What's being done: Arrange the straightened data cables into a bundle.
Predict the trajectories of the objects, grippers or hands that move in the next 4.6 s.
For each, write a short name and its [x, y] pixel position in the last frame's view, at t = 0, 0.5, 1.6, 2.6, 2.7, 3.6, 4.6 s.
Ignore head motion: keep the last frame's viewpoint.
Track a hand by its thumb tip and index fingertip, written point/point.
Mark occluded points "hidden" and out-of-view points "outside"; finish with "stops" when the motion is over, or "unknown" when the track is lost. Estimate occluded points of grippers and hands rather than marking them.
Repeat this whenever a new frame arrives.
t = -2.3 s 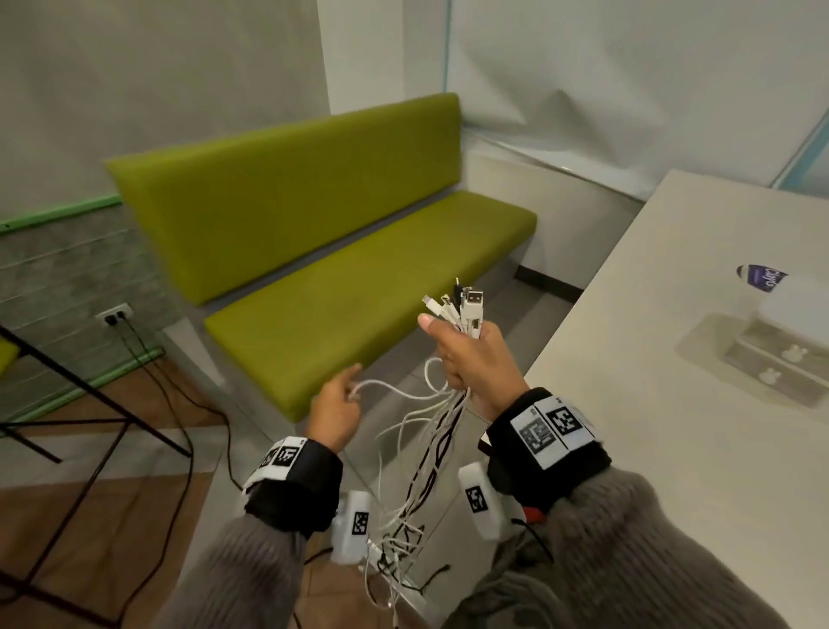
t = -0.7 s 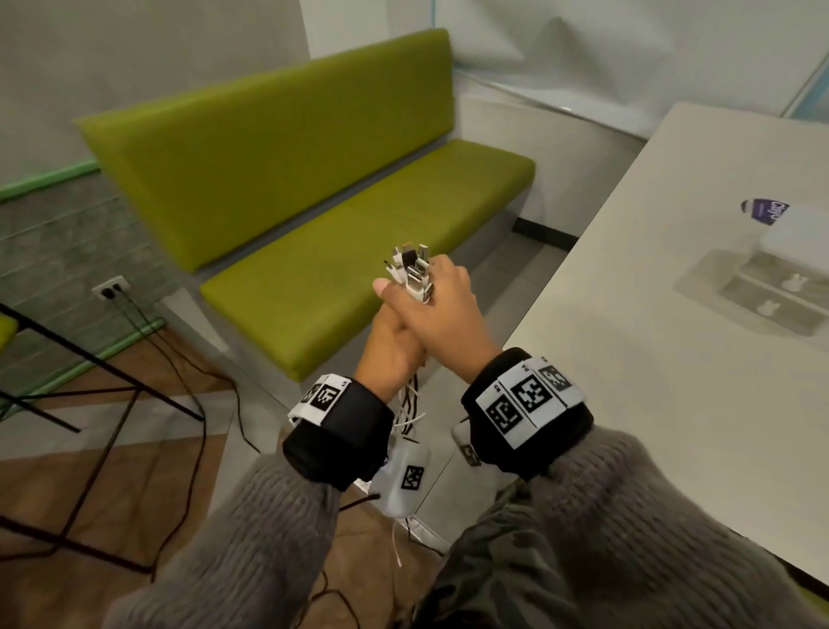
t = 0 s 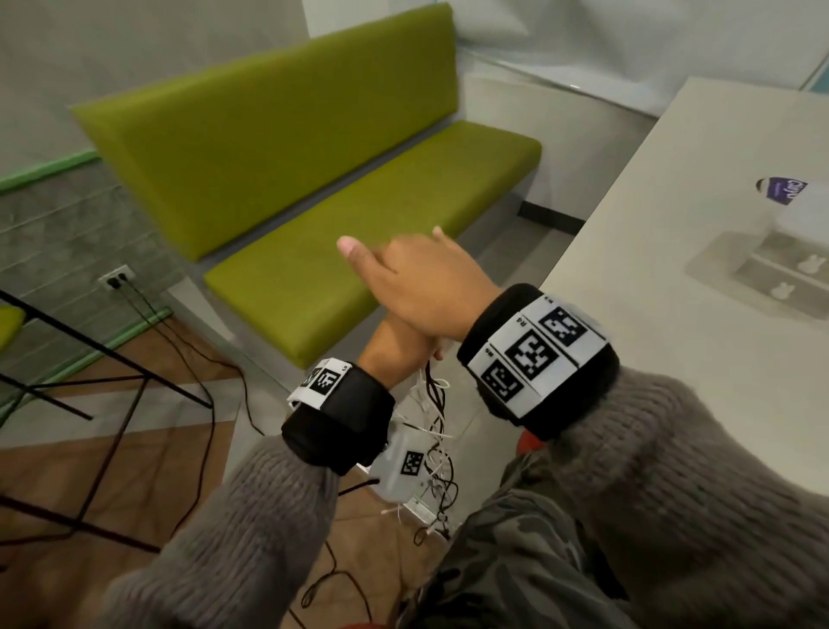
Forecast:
bundle of white and black data cables: [434, 396] [432, 403] [451, 303] [449, 320] [453, 307] [437, 324] [489, 331]
left hand: [445, 314]/[449, 290] [440, 310]/[443, 282] [469, 304]/[468, 320] [441, 344]/[435, 365] [424, 369]/[413, 393] [410, 432]/[404, 327] [416, 400]/[399, 422]
right hand: [344, 232]/[394, 296] [361, 238]/[394, 290] [453, 241]/[443, 262] [455, 207]/[486, 245] [483, 162]/[523, 207] [449, 192]/[478, 229] [571, 180]/[602, 236]

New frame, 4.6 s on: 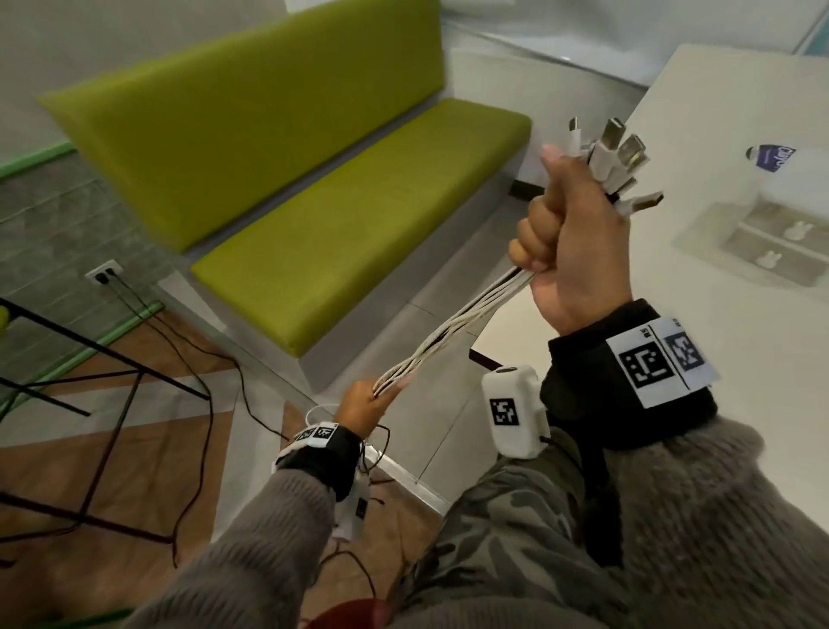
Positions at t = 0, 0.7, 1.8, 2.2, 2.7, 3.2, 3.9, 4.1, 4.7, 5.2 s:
bundle of white and black data cables: [473, 310] [576, 244] [472, 276] [472, 327] [475, 318] [619, 319] [751, 405] [746, 390] outside [825, 441]
left hand: [405, 382]/[390, 404] [303, 453]/[282, 439] [447, 303]/[443, 340] [477, 146]/[486, 135] [524, 145]/[520, 105] [602, 338]/[567, 356] [692, 400]/[612, 404] [694, 404]/[632, 380] [766, 373]/[670, 369] outside/[771, 361]
right hand: [546, 149]/[577, 206] [800, 18]/outside [486, 168]/[511, 221] [446, 246]/[470, 257] [446, 228]/[463, 234] [646, 216]/[698, 269] outside outside outside [826, 397]/[795, 428]

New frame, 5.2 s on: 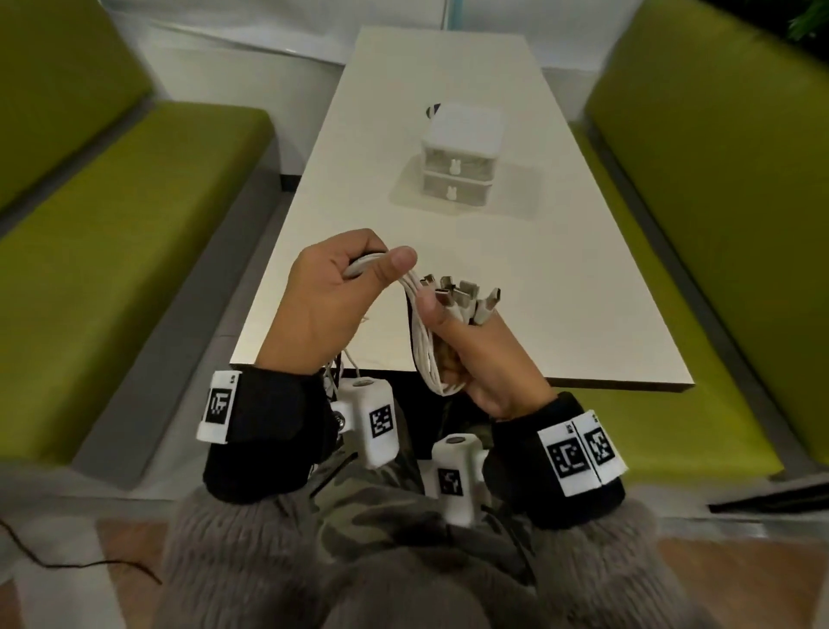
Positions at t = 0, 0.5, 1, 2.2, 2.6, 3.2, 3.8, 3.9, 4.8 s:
bundle of white and black data cables: [430, 324] [435, 312] [454, 307] [505, 274] [512, 268] [500, 290] [598, 294] [612, 291] [488, 313]
left hand: [413, 246]/[390, 279] [427, 243]/[401, 280] [450, 253]/[417, 291] [454, 289]/[444, 331] [447, 288]/[438, 341] [482, 311]/[470, 334] [463, 373]/[443, 398] [460, 369]/[436, 397] [441, 290]/[414, 315]
right hand: [405, 294]/[422, 322] [386, 330]/[407, 333] [427, 312]/[446, 336] [481, 277]/[504, 311] [492, 249]/[493, 295] [455, 282]/[445, 278] [590, 240]/[563, 280] [598, 238]/[571, 280] [460, 286]/[459, 329]

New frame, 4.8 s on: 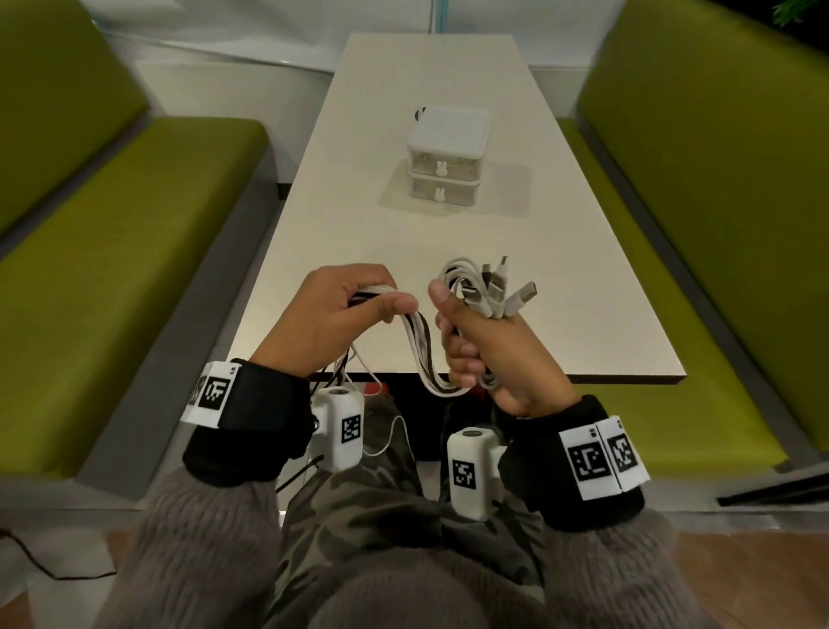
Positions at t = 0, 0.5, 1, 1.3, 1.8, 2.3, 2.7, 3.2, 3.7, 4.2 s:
bundle of white and black data cables: [464, 311] [431, 334] [442, 330] [458, 312] [495, 280] [473, 302] [480, 303] [562, 289] [549, 295] [464, 331]
left hand: [416, 290]/[394, 316] [441, 317]/[414, 330] [447, 310]/[405, 323] [439, 289]/[422, 290] [399, 285]/[415, 348] [449, 315]/[425, 375] [457, 322]/[431, 380] [442, 374]/[424, 399] [436, 368]/[424, 392] [443, 322]/[430, 329]
right hand: [434, 286]/[437, 328] [388, 357]/[379, 317] [391, 330]/[381, 319] [419, 320]/[421, 333] [464, 276]/[484, 311] [427, 296]/[433, 285] [438, 288]/[441, 311] [547, 248]/[528, 281] [502, 284]/[518, 295] [431, 341]/[427, 319]

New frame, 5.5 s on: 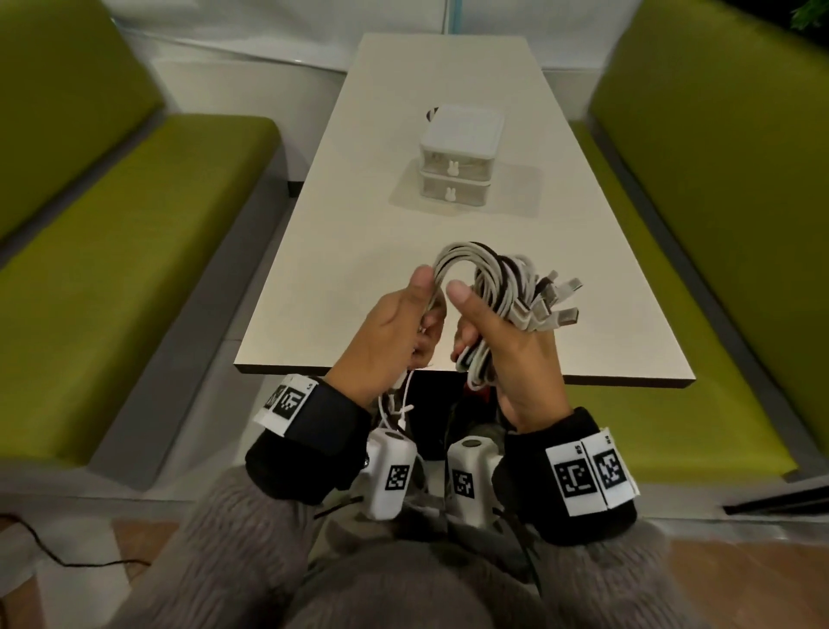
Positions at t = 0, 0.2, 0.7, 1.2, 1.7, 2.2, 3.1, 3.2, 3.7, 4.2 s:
bundle of white and black data cables: [499, 296] [500, 302] [517, 303] [573, 301] [567, 299] [504, 313] [451, 338] [474, 330] [542, 292] [516, 299]
left hand: [430, 264]/[431, 327] [449, 287]/[449, 347] [490, 318]/[500, 311] [451, 354]/[451, 385] [473, 360]/[481, 338] [425, 365]/[427, 362] [423, 362]/[411, 351] [428, 345]/[414, 347] [434, 323]/[432, 346] [413, 257]/[437, 311]
right hand: [451, 285]/[468, 317] [447, 293]/[458, 293] [470, 292]/[467, 291] [546, 262]/[541, 283] [534, 267]/[534, 292] [458, 316]/[471, 325] [410, 378]/[420, 344] [434, 363]/[443, 342] [497, 292]/[509, 294] [466, 300]/[479, 297]

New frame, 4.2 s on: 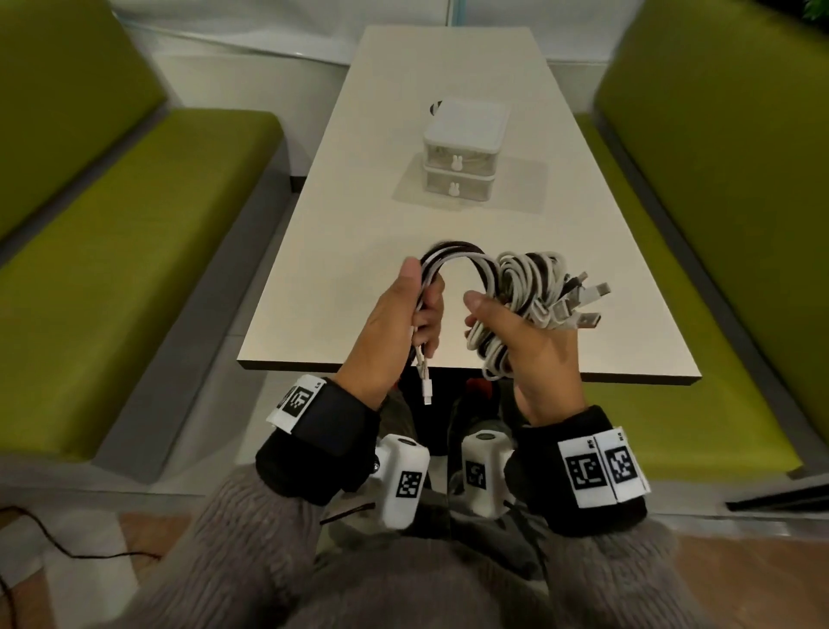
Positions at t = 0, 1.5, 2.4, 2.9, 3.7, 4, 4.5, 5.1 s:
bundle of white and black data cables: [521, 296] [576, 292] [620, 292] [589, 290] [526, 291] [509, 285] [465, 296] [469, 310]
left hand: [417, 253]/[441, 308] [483, 346]/[488, 325] [445, 304]/[425, 273] [491, 314]/[509, 348] [411, 252]/[425, 269] [443, 269]/[444, 278] [448, 272]/[456, 235] [445, 253]/[455, 218]
right hand: [469, 297]/[483, 293] [525, 276]/[537, 279] [568, 257]/[586, 253] [547, 260]/[535, 267] [475, 284]/[485, 278] [464, 284]/[468, 262] [420, 285]/[438, 265] [414, 334]/[426, 295]

